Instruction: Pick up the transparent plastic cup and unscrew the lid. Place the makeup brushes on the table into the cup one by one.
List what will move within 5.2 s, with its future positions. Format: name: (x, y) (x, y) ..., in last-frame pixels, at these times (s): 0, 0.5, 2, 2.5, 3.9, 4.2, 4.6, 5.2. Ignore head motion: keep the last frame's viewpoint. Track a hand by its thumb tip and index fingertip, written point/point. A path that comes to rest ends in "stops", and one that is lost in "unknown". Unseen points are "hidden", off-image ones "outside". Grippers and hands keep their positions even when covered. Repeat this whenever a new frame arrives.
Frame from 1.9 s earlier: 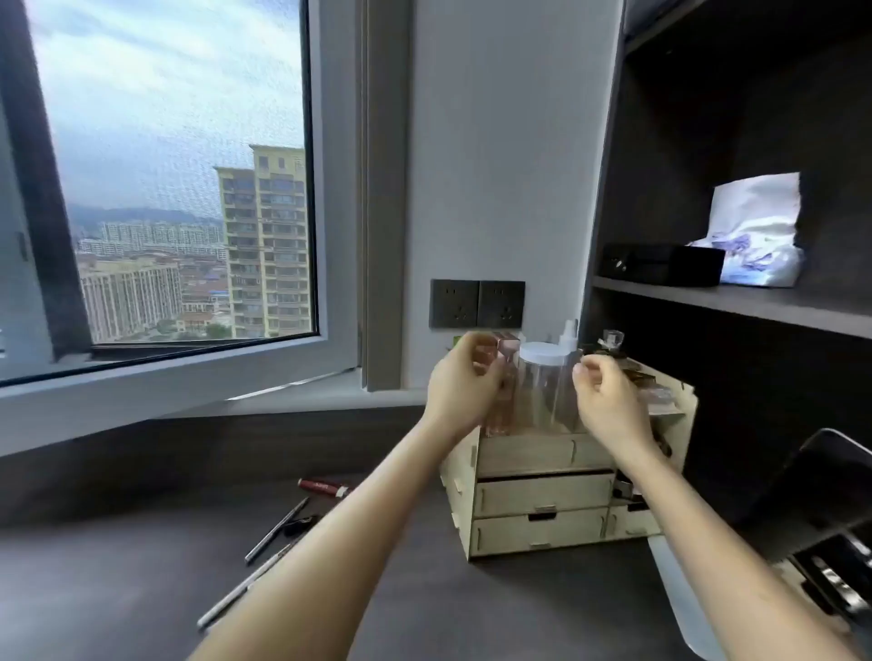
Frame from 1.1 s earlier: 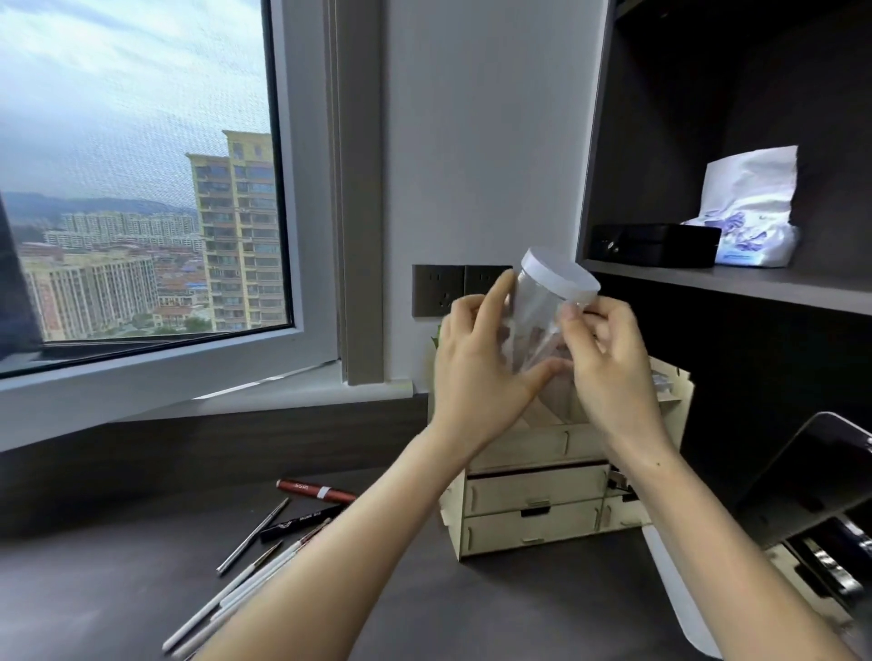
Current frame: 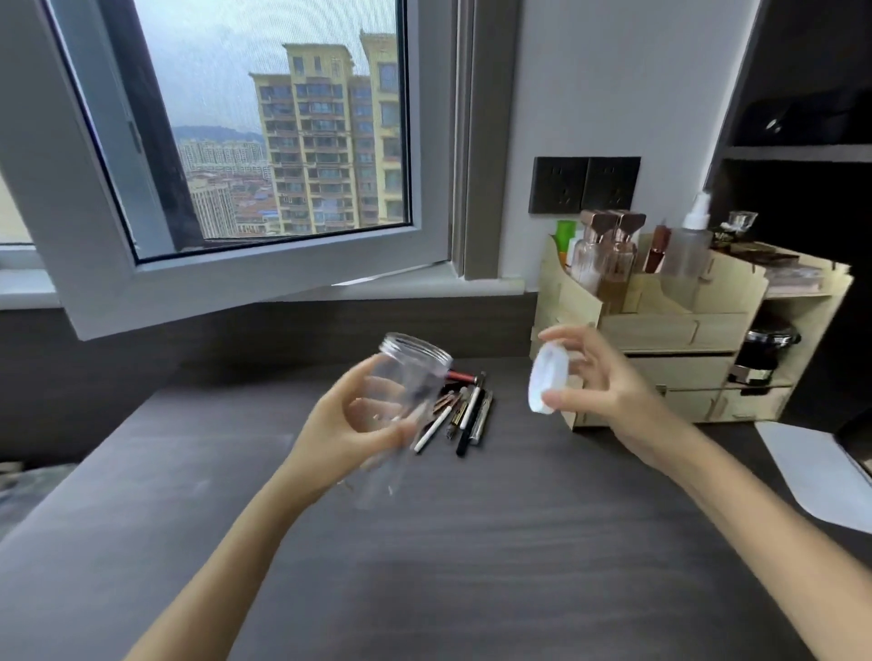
transparent plastic cup: (388, 420) (341, 404) (365, 420) (331, 402) (293, 393) (297, 393) (315, 395) (405, 461)
white screw lid: (548, 377) (534, 468) (524, 467) stops
silver makeup pencil: (482, 417) (482, 417) (382, 423) (334, 418) (305, 409) (307, 406) (325, 410) (400, 468)
slim black makeup pencil: (470, 417) (470, 417) (470, 417) (480, 424) (307, 401) (309, 398) (327, 402) (394, 460)
left hand: (425, 430)/(401, 353) (367, 404)/(317, 360) (376, 440)/(359, 380) (344, 429)/(307, 370) (323, 407)/(258, 362) (322, 408)/(258, 364) (345, 416)/(285, 366) (420, 487)/(402, 413)
right hand: (537, 401)/(533, 347) (522, 435)/(531, 426) (428, 399)/(419, 402) (473, 407)/(482, 408) (438, 376)/(436, 375) (427, 387)/(428, 381) (436, 371)/(436, 367) (409, 395)/(412, 374)

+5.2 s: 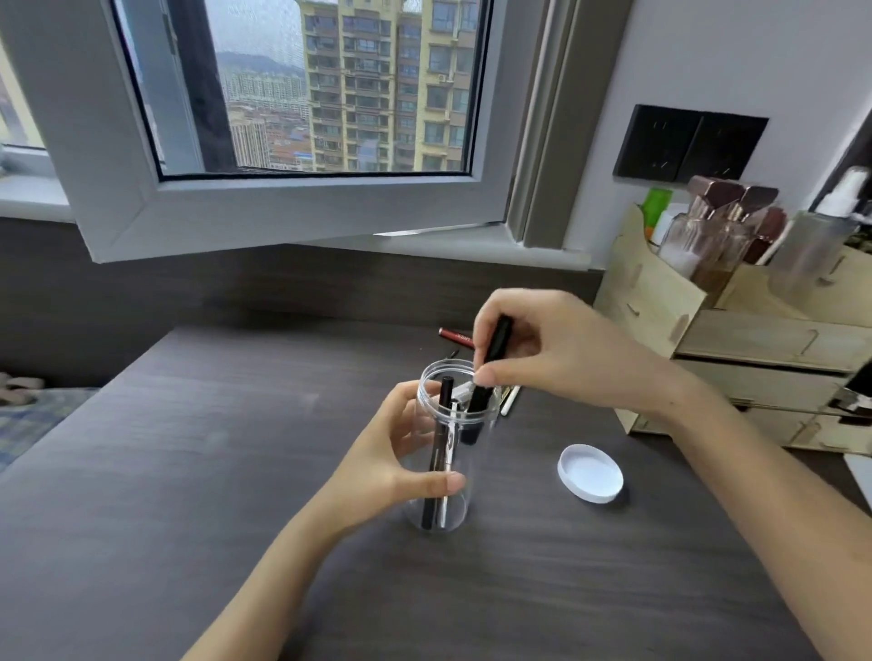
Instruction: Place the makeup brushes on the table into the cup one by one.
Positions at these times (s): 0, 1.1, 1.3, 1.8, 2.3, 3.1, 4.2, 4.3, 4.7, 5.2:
transparent plastic cup: (447, 450) (447, 448) (446, 448) (445, 449) (445, 451) (446, 449) (398, 445) (398, 444) (398, 444) (412, 443)
slim black makeup pencil: (437, 450) (431, 444) (430, 446) (430, 446) (430, 441) (430, 439) (390, 418) (390, 417) (391, 416) (405, 415)
thick black mascara tube: (485, 379) (448, 476) (447, 476) (449, 482) (445, 482) (442, 478) (396, 476) (397, 475) (398, 474) (412, 474)
red cosmetic tube: (458, 338) (494, 331) (538, 274) (474, 433) (456, 459) (455, 458) (406, 452) (406, 451) (409, 451) (423, 451)
gold pencil with clear cap: (495, 399) (495, 399) (495, 399) (495, 399) (498, 397) (517, 306) (408, 421) (409, 421) hidden hidden
pale pink makeup pen: hidden hidden hidden hidden hidden hidden (442, 408) (442, 408) (446, 377) (471, 318)
left hand: (466, 485)/(449, 393) (440, 478)/(448, 397) (441, 479)/(447, 397) (446, 483)/(455, 399) (441, 481)/(455, 400) (441, 482)/(449, 399) (391, 478)/(407, 393) (393, 476)/(408, 393) (395, 476)/(411, 392) (411, 478)/(422, 393)
right hand: (471, 379)/(478, 354) (528, 312)/(528, 313) (605, 241)/(590, 254) (457, 356)/(466, 363) (518, 383)/(511, 384) (549, 306)/(538, 304) (456, 400)/(454, 394) (455, 403)/(453, 396) (461, 369)/(459, 367) (480, 263)/(501, 229)

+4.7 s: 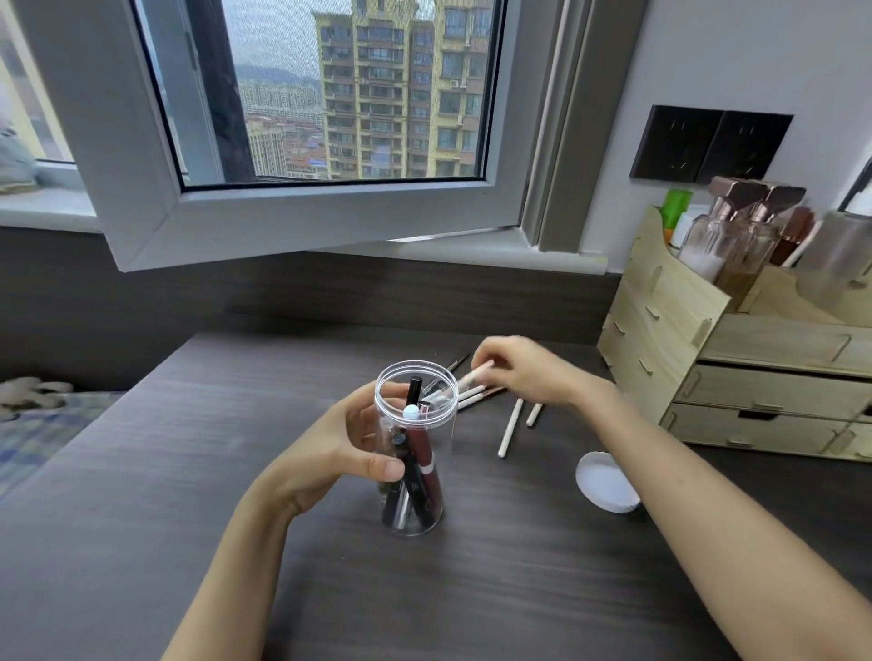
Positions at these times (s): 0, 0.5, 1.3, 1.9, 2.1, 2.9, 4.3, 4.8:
transparent plastic cup: (413, 451) (426, 450) (420, 448) (423, 448) (430, 446) (430, 448) (435, 442) (438, 447)
slim black makeup pencil: (406, 423) (419, 421) (413, 417) (415, 416) (423, 416) (426, 418) (429, 412) (434, 413)
thick black mascara tube: (413, 481) (427, 481) (419, 480) (419, 480) (428, 478) (428, 480) (434, 472) (438, 479)
red cosmetic tube: (424, 458) (437, 458) (428, 454) (429, 458) (439, 454) (439, 457) (445, 450) (449, 454)
pale pink makeup pen: (461, 383) (484, 325) (441, 410) (448, 411) (456, 409) (458, 413) (464, 414) (468, 416)
thin metallic makeup pencil: (451, 368) (453, 368) (455, 369) (451, 339) (476, 281) (415, 431) hidden hidden
white-handled makeup brush: (512, 423) (512, 423) (512, 423) (512, 423) (512, 423) (512, 423) (502, 337) (420, 422)
left hand: (410, 484)/(426, 398) (426, 486)/(437, 399) (414, 476)/(427, 399) (419, 480)/(431, 404) (419, 478)/(437, 400) (423, 478)/(441, 396) (428, 467)/(442, 390) (435, 469)/(452, 395)
right hand: (475, 375)/(474, 372) (495, 269)/(516, 235) (474, 356)/(459, 345) (482, 333)/(481, 334) (522, 289)/(521, 291) (411, 337)/(412, 347) (535, 312)/(509, 314) (409, 362)/(402, 343)

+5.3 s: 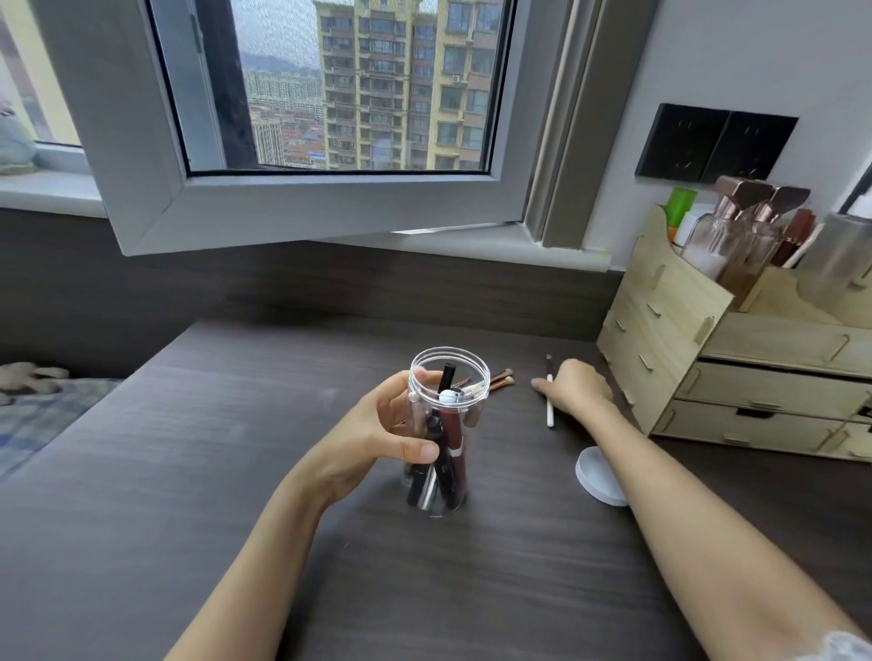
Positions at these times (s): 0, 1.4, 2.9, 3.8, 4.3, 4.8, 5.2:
transparent plastic cup: (443, 435) (433, 432) (424, 424) stops
thick black mascara tube: (443, 466) (436, 461) (430, 454) stops
white-handled makeup brush: hidden (421, 447) (410, 436) stops
small white-handled makeup brush: (549, 393) (431, 427) (423, 422) hidden hidden hidden hidden
long white makeup brush with pale tip: (496, 387) (496, 387) (467, 350) (435, 390) stops
fine-tipped white makeup brush: hidden hidden (358, 336) (358, 336) (363, 338) (382, 291) (460, 245)
left hand: (437, 463)/(447, 385) (439, 466)/(440, 384) (422, 451)/(430, 379) (421, 448)/(433, 369) (351, 348)/(335, 341) (369, 305)/(374, 309) (427, 276)/(443, 273)
right hand: (536, 380)/(559, 386) (511, 352)/(498, 353) (510, 358)/(504, 362) (459, 304)/(433, 310) (485, 362)/(468, 361) (477, 334)/(466, 325) (473, 200)/(463, 204)

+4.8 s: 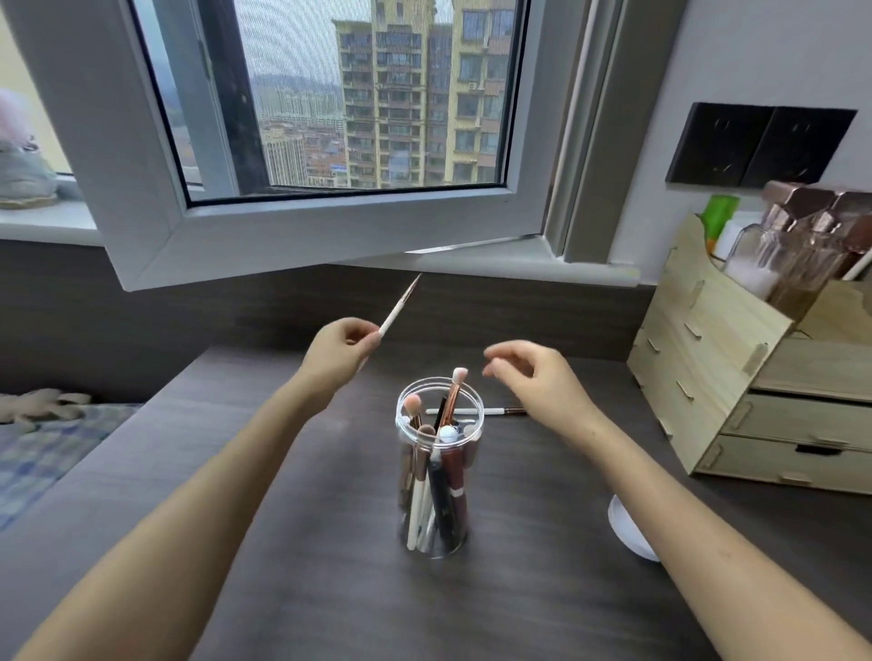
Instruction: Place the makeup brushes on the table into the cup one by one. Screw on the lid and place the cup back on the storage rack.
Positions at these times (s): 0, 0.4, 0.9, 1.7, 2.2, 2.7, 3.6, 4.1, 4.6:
transparent plastic cup: (436, 470) (436, 470) (440, 471) (439, 468) (438, 469) (454, 479) (452, 484) (454, 480) (456, 478)
white screw lid: (631, 529) (631, 529) (631, 529) (631, 529) (631, 529) (631, 529) (584, 429) (463, 433) (459, 430)
thick black mascara tube: (441, 502) (441, 502) (446, 502) (444, 500) (444, 503) (462, 514) (464, 523) (470, 520) (470, 518)
red cosmetic tube: (455, 481) (455, 481) (457, 479) (457, 477) (457, 478) (475, 485) (477, 492) hidden hidden
white-handled makeup brush: (416, 477) (416, 477) (420, 488) (418, 485) (417, 491) (431, 511) (431, 509) hidden hidden
fine-tipped white makeup brush: (391, 318) (467, 285) (471, 398) hidden hidden hidden hidden hidden hidden
white makeup brush with dark tip: (477, 412) (477, 412) (477, 412) (495, 417) (552, 316) (442, 476) hidden hidden hidden
left hand: (379, 332)/(384, 336) (434, 314)/(451, 310) (432, 346)/(455, 387) (416, 374)/(445, 381) (443, 479)/(435, 373) (459, 489)/(455, 400) (489, 483)/(477, 353) (481, 507)/(456, 417) (472, 500)/(448, 433)
right hand: (494, 364)/(482, 353) (482, 230)/(471, 234) (462, 353)/(466, 319) (542, 460)/(538, 446) (623, 279)/(615, 299) (436, 396)/(421, 398) (572, 431)/(581, 382) (467, 449)/(497, 417) (414, 446)/(457, 354)

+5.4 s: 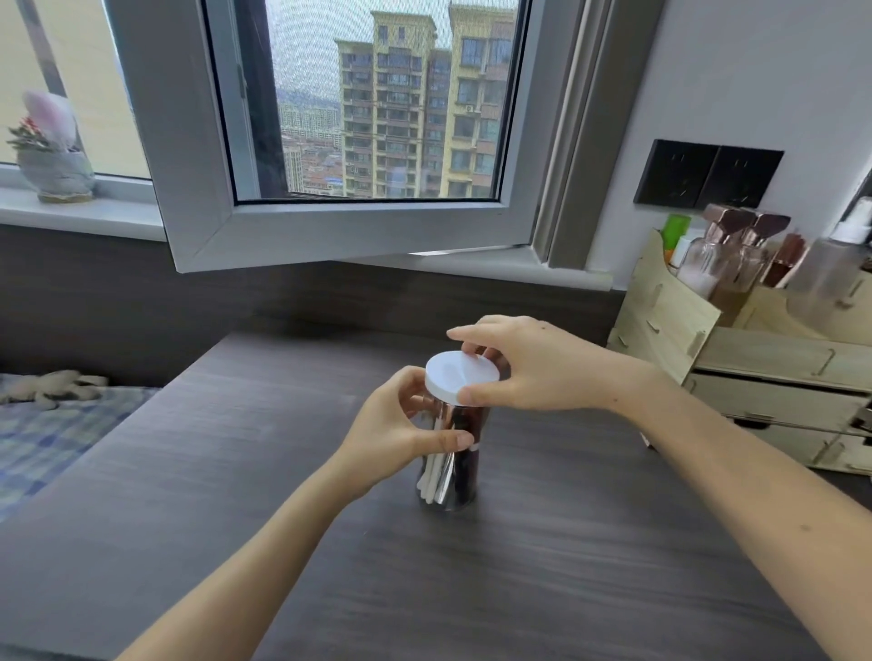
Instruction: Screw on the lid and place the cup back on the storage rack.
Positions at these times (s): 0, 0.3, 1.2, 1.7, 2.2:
transparent plastic cup: (452, 439) (453, 439) (617, 341) (854, 259) (804, 285)
white screw lid: (462, 375) (460, 374) (658, 254) outside (853, 219)
thick black mascara tube: (465, 472) (464, 472) (622, 382) hidden hidden
left hand: (475, 440)/(453, 387) (473, 442)/(449, 395) (639, 335)/(614, 264) (755, 235)/(855, 179) (753, 241)/(800, 199)
right hand: (451, 391)/(438, 327) (433, 393)/(426, 336) (589, 356)/(620, 290) (801, 276)/outside (758, 289)/(821, 260)

